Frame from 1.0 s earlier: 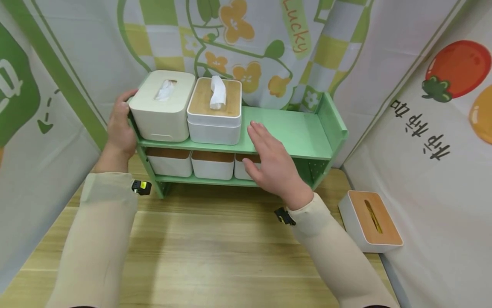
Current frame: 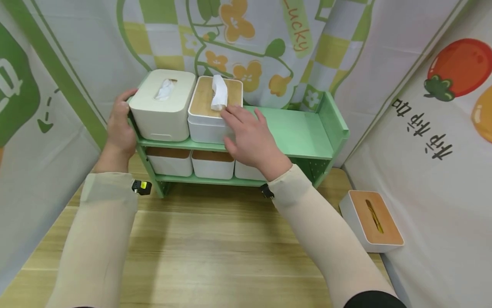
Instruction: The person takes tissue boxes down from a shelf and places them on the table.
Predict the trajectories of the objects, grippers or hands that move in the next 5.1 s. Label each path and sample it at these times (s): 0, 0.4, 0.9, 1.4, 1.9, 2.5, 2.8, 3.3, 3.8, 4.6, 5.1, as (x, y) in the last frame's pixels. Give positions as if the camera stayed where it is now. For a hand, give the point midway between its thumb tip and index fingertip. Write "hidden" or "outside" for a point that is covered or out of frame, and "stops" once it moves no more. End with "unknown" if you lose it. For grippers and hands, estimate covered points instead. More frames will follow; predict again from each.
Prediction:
white tissue box with light wooden lid and tissue sticking out: (215, 108) (220, 110) (227, 113) (231, 114) (241, 115) (258, 117) (265, 118) (273, 119) (280, 121) (283, 121) (287, 126)
right hand: (218, 125) (219, 126) (221, 126) (222, 129) (230, 129) (247, 131) (254, 133) (262, 134) (269, 135) (275, 137) (279, 140)

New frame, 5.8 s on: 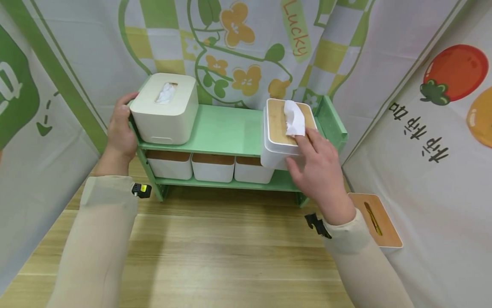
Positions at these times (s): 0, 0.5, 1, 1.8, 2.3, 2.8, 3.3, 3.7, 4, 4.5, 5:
white tissue box with light wooden lid and tissue sticking out: (289, 132) (291, 133) (290, 135) (294, 142) (296, 144) (297, 148) (297, 155) (298, 164) (300, 172) (301, 184) (305, 193)
right hand: (285, 146) (308, 145) (304, 144) (308, 142) (307, 143) (308, 150) (308, 158) (310, 168) (312, 175) (314, 187) (316, 195)

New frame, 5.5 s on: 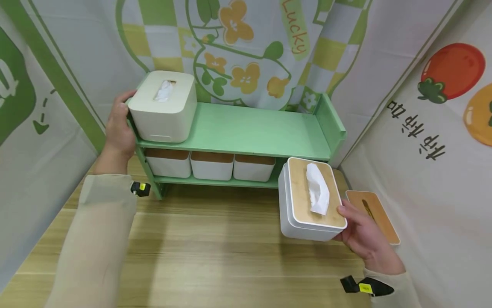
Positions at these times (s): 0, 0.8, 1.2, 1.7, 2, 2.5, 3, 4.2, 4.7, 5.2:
white tissue box with light wooden lid and tissue sticking out: (312, 198) (318, 204) (318, 210) (317, 222) (316, 227) (316, 229) (316, 230) (321, 227) (327, 226) (332, 222)
right hand: (324, 199) (331, 205) (331, 210) (327, 222) (327, 227) (326, 229) (324, 225) (300, 241) (308, 239) (313, 233)

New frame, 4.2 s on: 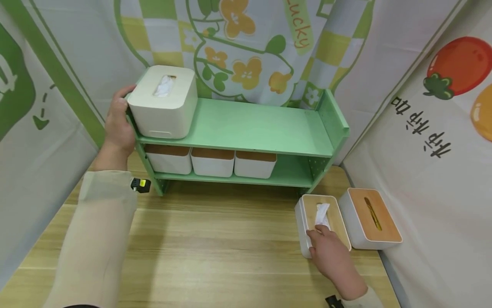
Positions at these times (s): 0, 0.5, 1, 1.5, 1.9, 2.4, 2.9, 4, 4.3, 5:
white tissue box with light wooden lid and tissue sticking out: (322, 225) (329, 224) (335, 220) (334, 218) (333, 218) (335, 218) (339, 216) stops
right hand: (301, 238) (309, 237) (314, 231) (313, 229) (313, 228) (312, 227) (307, 211) (213, 140) (187, 130) (166, 119)

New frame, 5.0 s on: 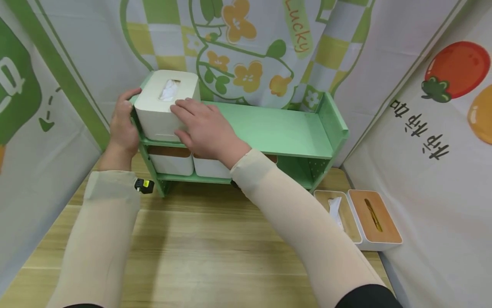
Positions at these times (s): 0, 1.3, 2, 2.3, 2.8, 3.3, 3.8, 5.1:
cream tissue box with rounded corners: (167, 105) (180, 108) (191, 109) (204, 111) (224, 112) (240, 113) (255, 114) (275, 117)
right hand: (169, 121) (176, 125) (183, 124) (196, 123) (217, 124) (233, 125) (247, 126) (269, 130)

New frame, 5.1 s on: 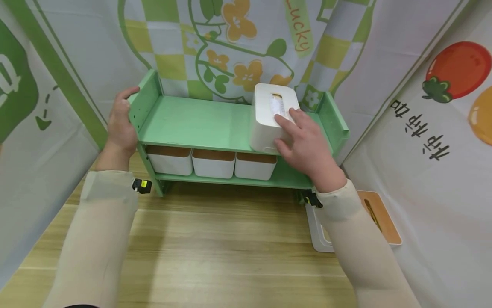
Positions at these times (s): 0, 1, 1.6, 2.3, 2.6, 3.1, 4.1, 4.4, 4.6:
cream tissue box with rounded corners: (275, 117) (278, 123) (278, 126) (278, 127) (279, 129) (280, 131) (283, 141) (284, 153) (283, 160)
right hand: (269, 130) (275, 133) (294, 126) (289, 134) (291, 133) (292, 132) (295, 147) (296, 156) (296, 165)

